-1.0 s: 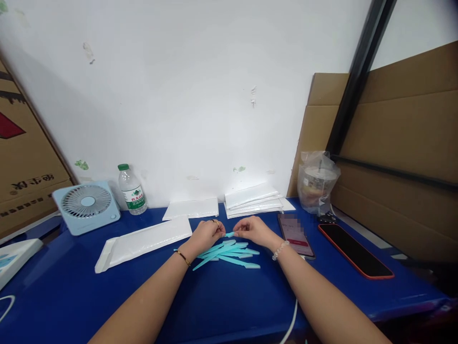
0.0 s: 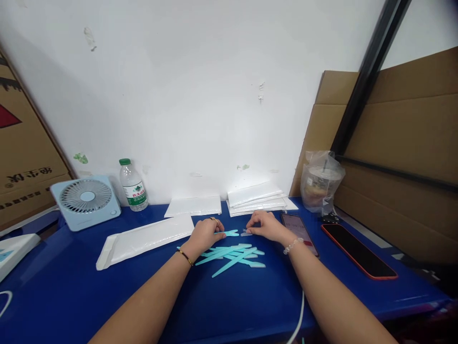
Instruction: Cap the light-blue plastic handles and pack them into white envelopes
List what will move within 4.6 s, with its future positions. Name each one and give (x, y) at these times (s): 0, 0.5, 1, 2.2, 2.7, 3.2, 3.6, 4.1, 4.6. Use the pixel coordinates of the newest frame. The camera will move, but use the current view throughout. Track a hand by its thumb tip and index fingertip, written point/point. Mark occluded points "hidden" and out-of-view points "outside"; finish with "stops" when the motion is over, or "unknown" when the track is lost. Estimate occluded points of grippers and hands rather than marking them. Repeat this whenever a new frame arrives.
left hand: (226, 235)/(223, 233) (228, 235)/(224, 237) (230, 245)/(226, 246) (218, 235)/(216, 237) (231, 249)/(229, 250) (221, 237)/(222, 240) (232, 255)/(230, 252) (233, 260)/(230, 251) (212, 248)/(214, 237)
right hand: (247, 232)/(247, 232) (245, 234)/(249, 233) (245, 247)/(248, 244) (248, 237)/(253, 239) (246, 250)/(250, 246) (246, 239)/(251, 237) (248, 261)/(251, 255) (256, 276)/(258, 267) (253, 237)/(254, 237)

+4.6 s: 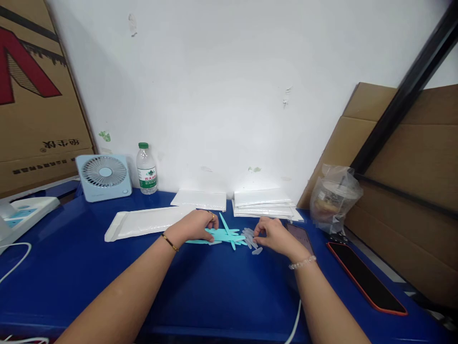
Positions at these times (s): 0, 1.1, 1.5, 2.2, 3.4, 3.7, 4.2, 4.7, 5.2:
light-blue plastic handle: hidden hidden (223, 228) (226, 217) (224, 216) (225, 214) (225, 220) (229, 255) (229, 255)
left hand: (214, 242)/(216, 232) (218, 243)/(226, 228) (221, 233)/(222, 233) (223, 218)/(223, 220) (226, 218)/(227, 216) (223, 216)/(225, 214) (227, 220)/(229, 219) (229, 244)/(229, 240) (225, 234)/(224, 240)
right hand: (255, 239)/(257, 239) (232, 240)/(232, 239) (248, 225)/(245, 219) (257, 213)/(254, 213) (248, 215)/(245, 220) (253, 215)/(251, 212) (244, 222)/(240, 220) (260, 254)/(259, 252) (255, 235)/(252, 237)

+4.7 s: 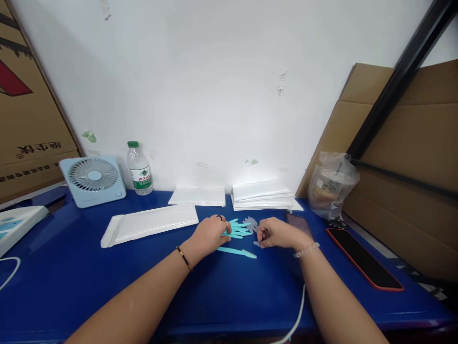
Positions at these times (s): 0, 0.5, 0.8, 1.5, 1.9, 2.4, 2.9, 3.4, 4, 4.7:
light-blue plastic handle: hidden hidden (227, 223) (230, 220) (232, 231) (234, 248) stops
left hand: (231, 240)/(231, 236) (226, 230)/(226, 236) (225, 220)/(225, 226) (227, 220)/(224, 224) (230, 236)/(227, 240) (222, 235)/(222, 237) (223, 233)/(223, 235) (225, 227)/(225, 221) (220, 216)/(218, 220) (223, 220)/(220, 223)
right hand: (263, 247)/(262, 245) (256, 229)/(253, 231) (260, 212)/(258, 212) (258, 214)/(256, 214) (258, 227)/(258, 229) (263, 237)/(262, 237) (256, 232)/(254, 230) (258, 233)/(253, 233) (260, 214)/(259, 213) (254, 216)/(254, 216)

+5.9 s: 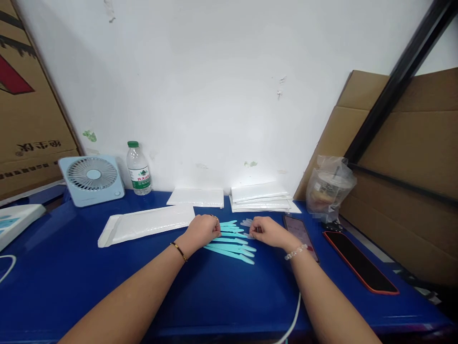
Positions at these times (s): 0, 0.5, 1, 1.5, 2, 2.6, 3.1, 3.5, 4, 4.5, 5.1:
light-blue plastic handle: hidden hidden hidden hidden hidden (223, 226) (224, 230) (228, 234) stops
left hand: (219, 233)/(217, 235) (221, 230)/(220, 228) (222, 226)/(219, 231) (221, 226)/(218, 232) (225, 231)/(223, 237) (220, 226)/(218, 231) (219, 230)/(219, 233) (225, 233)/(224, 234) (220, 224)/(220, 226) (221, 226)/(221, 227) (213, 220)/(212, 220)
right hand: (253, 234)/(253, 238) (264, 227)/(262, 227) (254, 233)/(254, 234) (253, 232)/(252, 234) (249, 237)/(248, 240) (254, 228)/(251, 231) (251, 230)/(249, 232) (248, 230)/(245, 232) (251, 225)/(248, 226) (244, 228)/(242, 228) (253, 222)/(252, 224)

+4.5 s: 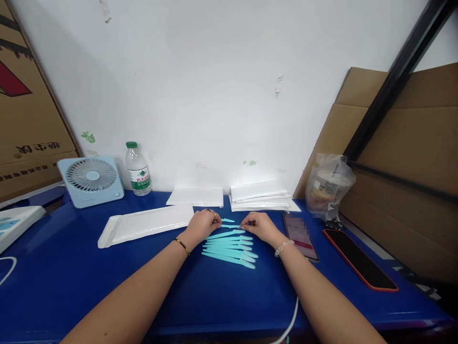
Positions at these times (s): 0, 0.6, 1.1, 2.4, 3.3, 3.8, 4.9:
bunch of light-blue plastic handles: (230, 248) (230, 248) (230, 248) (238, 239) (275, 232) (234, 211) (251, 241)
left hand: (220, 225)/(220, 226) (213, 220)/(212, 220) (217, 222)/(216, 222) (229, 247)/(231, 241) (266, 237)/(260, 231) (249, 208)/(250, 201) (263, 254)/(262, 221)
right hand: (244, 227)/(241, 228) (252, 221)/(251, 223) (246, 224)/(244, 226) (244, 245)/(239, 238) (253, 226)/(251, 194) (231, 236)/(220, 218) (237, 246)/(241, 249)

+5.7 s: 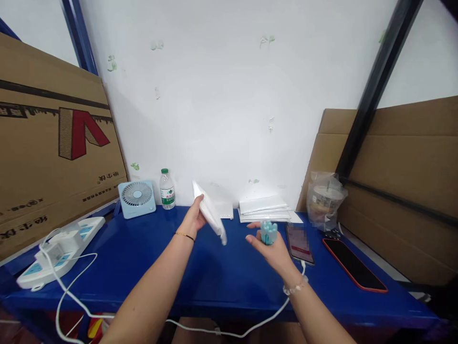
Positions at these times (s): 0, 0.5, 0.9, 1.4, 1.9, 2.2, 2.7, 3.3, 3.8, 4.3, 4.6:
bunch of light-blue plastic handles: (268, 233) (263, 244) (301, 234) (249, 218) hidden hidden hidden hidden hidden hidden hidden
white padded envelope: (210, 212) (228, 231) (250, 234) (244, 226) (242, 224) (244, 230) (241, 240) (220, 231) (212, 201) (210, 206) (210, 206)
left hand: (207, 196)/(210, 200) (228, 222)/(230, 223) (242, 221)/(249, 222) (240, 218)/(246, 215) (217, 223)/(237, 224) (219, 239)/(218, 238) (216, 245)/(219, 248) (207, 234)/(209, 238) (187, 200)/(194, 200) (211, 227)/(209, 214) (211, 219)/(204, 206)
right hand: (249, 238)/(249, 229) (257, 246)/(253, 236) (284, 222)/(266, 224) (240, 231)/(240, 212) (263, 201)/(258, 200) (279, 202)/(278, 205) (270, 232)/(269, 212) (250, 225)/(245, 215) (230, 200)/(231, 202) (258, 207)/(251, 195) (265, 200)/(264, 198)

